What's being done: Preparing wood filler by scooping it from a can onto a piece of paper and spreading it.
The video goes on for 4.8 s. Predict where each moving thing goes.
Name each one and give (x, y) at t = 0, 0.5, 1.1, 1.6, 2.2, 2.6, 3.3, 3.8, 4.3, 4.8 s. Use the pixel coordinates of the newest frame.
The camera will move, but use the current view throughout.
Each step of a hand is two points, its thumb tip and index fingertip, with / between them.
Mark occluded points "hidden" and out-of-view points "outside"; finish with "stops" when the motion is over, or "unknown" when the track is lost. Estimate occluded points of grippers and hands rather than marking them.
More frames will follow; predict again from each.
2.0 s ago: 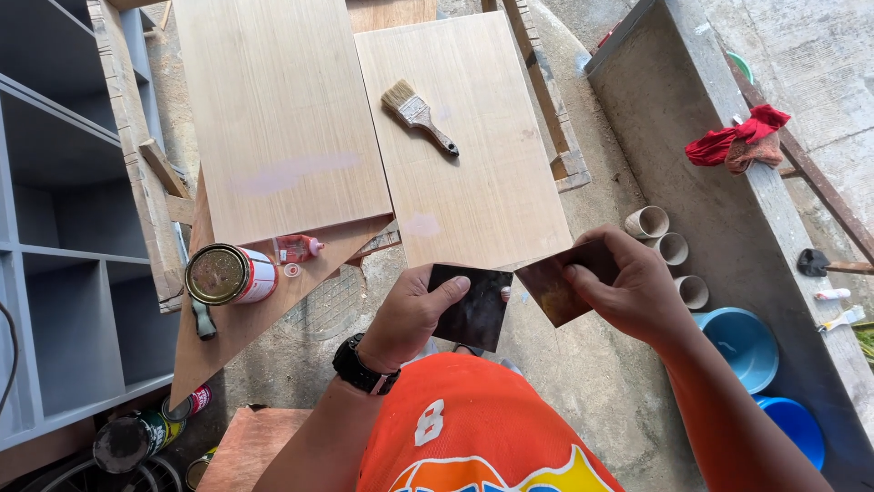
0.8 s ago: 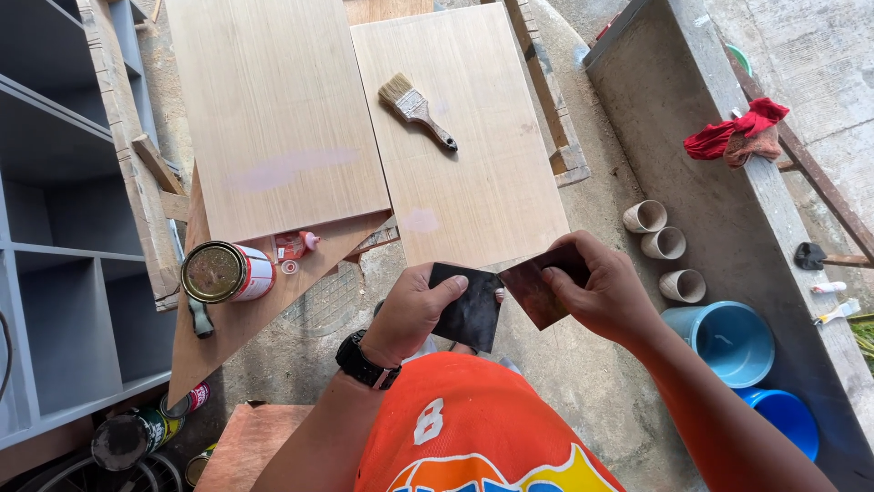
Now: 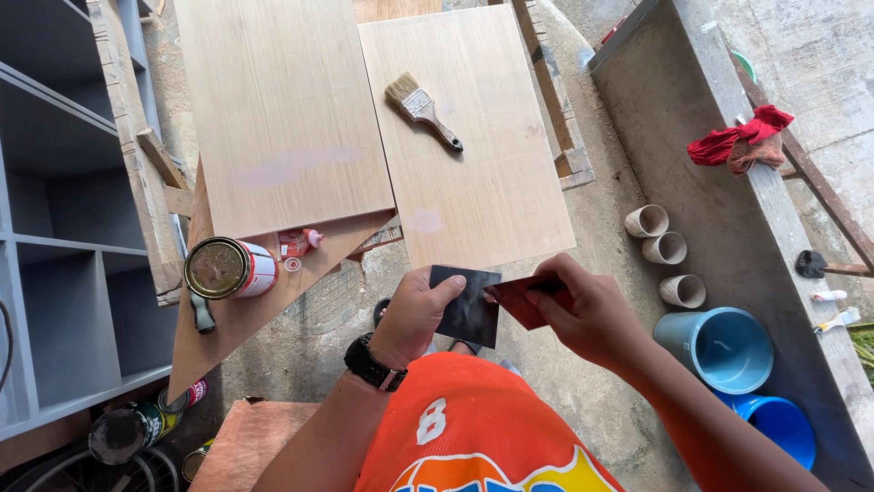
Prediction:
black square metal scraper with pink filler: (463, 306) (449, 301) (446, 300) (448, 302) (459, 299) (457, 298) (456, 297) (456, 297) (460, 301) (462, 304)
shiny rectangular metal scraper: (530, 299) (510, 301) (515, 299) (506, 298) (519, 300) (519, 301) (517, 291) (523, 295) stops
left hand: (461, 280)/(469, 282) (447, 273)/(452, 277) (444, 272)/(446, 275) (448, 273)/(446, 280) (459, 270)/(458, 276) (456, 269)/(454, 273) (458, 269)/(458, 276) (455, 267)/(456, 272) (461, 272)/(462, 277) (464, 275)/(464, 280)
right hand: (539, 301)/(538, 280) (539, 318)/(490, 304) (543, 324)/(494, 308) (532, 322)/(485, 306) (542, 325)/(495, 309) (547, 328)/(496, 310) (547, 318)/(499, 300) (551, 321)/(504, 306) stops

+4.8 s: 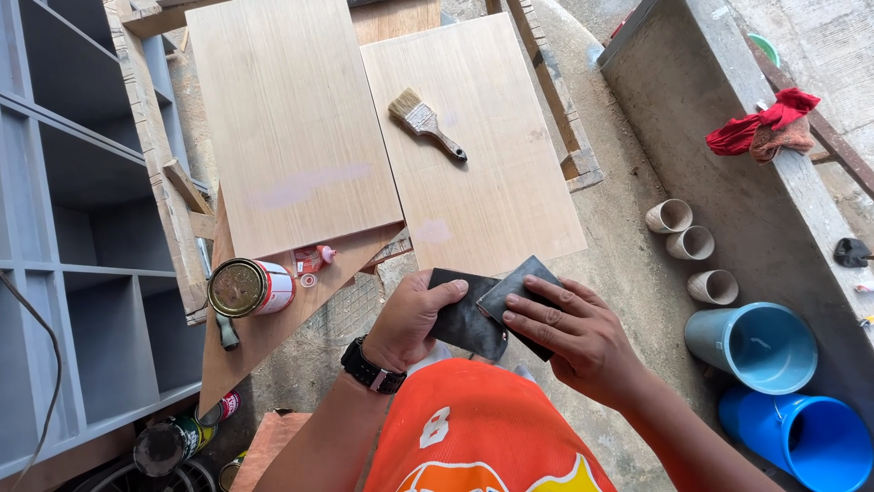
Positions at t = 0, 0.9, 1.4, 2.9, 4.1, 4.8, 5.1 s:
black square metal scraper with pink filler: (467, 313) (467, 309) (464, 304) (476, 292) (466, 249) (493, 269) (488, 274)
shiny rectangular metal scraper: (524, 303) (528, 299) (525, 298) (549, 282) (539, 289) stops
left hand: (468, 284)/(468, 289) (468, 282)/(471, 287) (464, 273)/(471, 276) (474, 272)/(490, 269) (447, 232)/(455, 223) (481, 247)/(492, 239) (478, 252)/(487, 254)
right hand: (554, 328)/(506, 316) (558, 325)/(512, 312) (551, 323)/(505, 314) (556, 275)/(547, 266) (557, 317)/(551, 308) (547, 330)/(536, 309) (545, 325)/(531, 303)

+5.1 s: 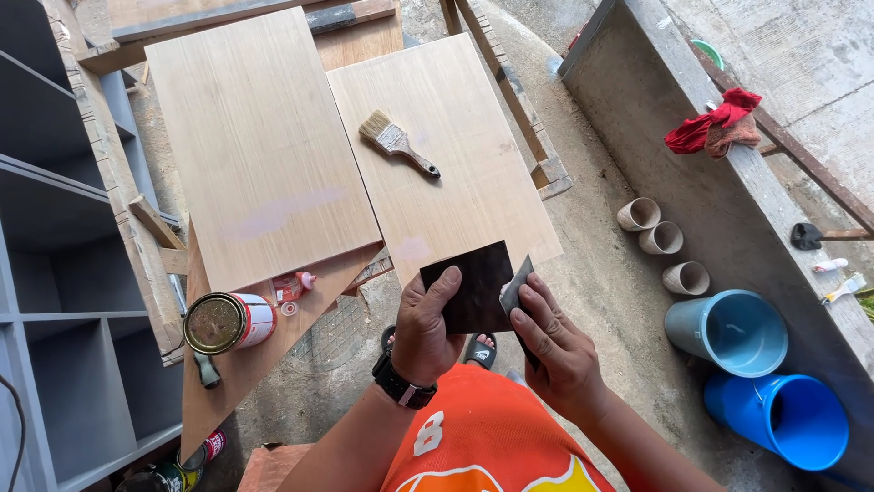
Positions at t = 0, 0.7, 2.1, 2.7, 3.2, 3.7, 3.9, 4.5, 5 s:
black square metal scraper with pink filler: (470, 288) (481, 293) (465, 314) (455, 278) (485, 286) (473, 302) (472, 308) (464, 313) (452, 312)
shiny rectangular metal scraper: (520, 302) (535, 285) (537, 292) (560, 285) (539, 309) (586, 271) (561, 291) (537, 306) (498, 314)
left hand: (458, 268)/(467, 269) (469, 271)/(478, 258) (465, 285)/(472, 287) (444, 248)/(451, 246) (471, 265)/(480, 259) (462, 275)/(469, 267) (468, 273)/(479, 273) (455, 286)/(466, 283) (445, 286)/(451, 283)
right hand: (529, 334)/(514, 314) (539, 309)/(526, 287) (542, 285)/(530, 274) (581, 296)/(588, 279) (544, 332)/(532, 310) (595, 278)/(594, 252) (571, 282)/(571, 253) (539, 296)/(537, 272) (521, 325)/(485, 319)

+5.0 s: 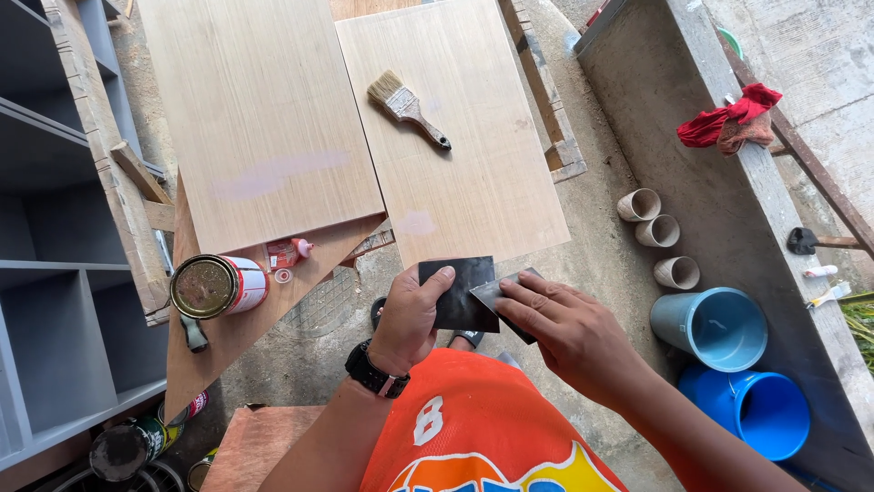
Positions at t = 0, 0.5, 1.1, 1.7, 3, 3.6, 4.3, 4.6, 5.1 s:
black square metal scraper with pink filler: (457, 294) (454, 301) (447, 318) (453, 318) (453, 326) (458, 315) (447, 295) (443, 296) (445, 306)
shiny rectangular metal scraper: (511, 302) (515, 301) (507, 325) (515, 314) (520, 326) (530, 318) (509, 311) (500, 310) (508, 305)
left hand: (453, 267)/(459, 264) (450, 274)/(456, 276) (443, 290)/(443, 292) (449, 291)/(454, 294) (451, 298)/(459, 298) (455, 287)/(459, 284) (437, 271)/(446, 260) (431, 275)/(442, 261) (432, 283)/(444, 257)
right hand: (533, 314)/(497, 306) (543, 325)/(492, 309) (527, 342)/(484, 335) (546, 336)/(494, 324) (534, 353)/(499, 345) (548, 342)/(506, 336) (516, 348)/(486, 328) (515, 344)/(483, 324) (522, 338)/(489, 320)

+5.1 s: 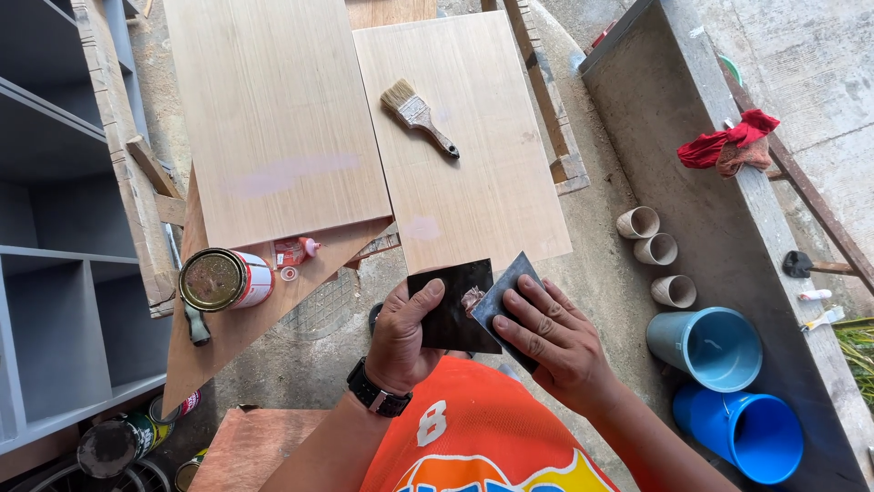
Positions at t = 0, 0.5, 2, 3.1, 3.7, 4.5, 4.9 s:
black square metal scraper with pink filler: (453, 306) (456, 315) (481, 300) (466, 289) (476, 303) (467, 294) (463, 297)
shiny rectangular metal scraper: (515, 307) (520, 308) (558, 290) (560, 290) (556, 298) (516, 310) (521, 304)
left hand: (442, 282)/(454, 258) (446, 290)/(455, 274) (472, 279)/(473, 283) (465, 256)/(468, 255) (474, 271)/(483, 269) (462, 267)/(467, 273) (461, 271)/(465, 273)
right hand: (528, 340)/(497, 321) (534, 343)/(503, 324) (572, 302)/(549, 284) (572, 309)/(559, 285) (570, 286)/(568, 282) (533, 334)/(497, 305) (556, 329)/(501, 311)

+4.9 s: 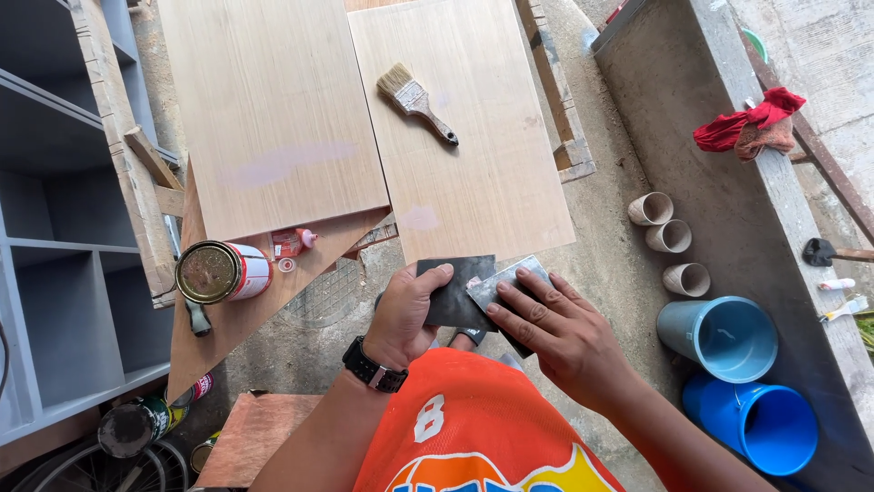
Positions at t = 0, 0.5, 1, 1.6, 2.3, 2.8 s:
black square metal scraper with pink filler: (456, 292) (462, 281) (450, 278) (475, 282) (483, 287) (408, 269)
shiny rectangular metal scraper: (513, 301) (517, 290) (562, 260) (538, 286) (528, 302) (510, 304)
left hand: (453, 266)/(458, 268) (454, 257)/(461, 255) (449, 246)/(457, 245) (472, 255)/(483, 251) (474, 261)/(482, 257) (392, 258)/(386, 260)
right hand: (551, 327)/(492, 308) (527, 316)/(501, 294) (573, 268)/(563, 245) (545, 286)/(528, 276) (562, 309)/(528, 298) (519, 294)/(493, 308)

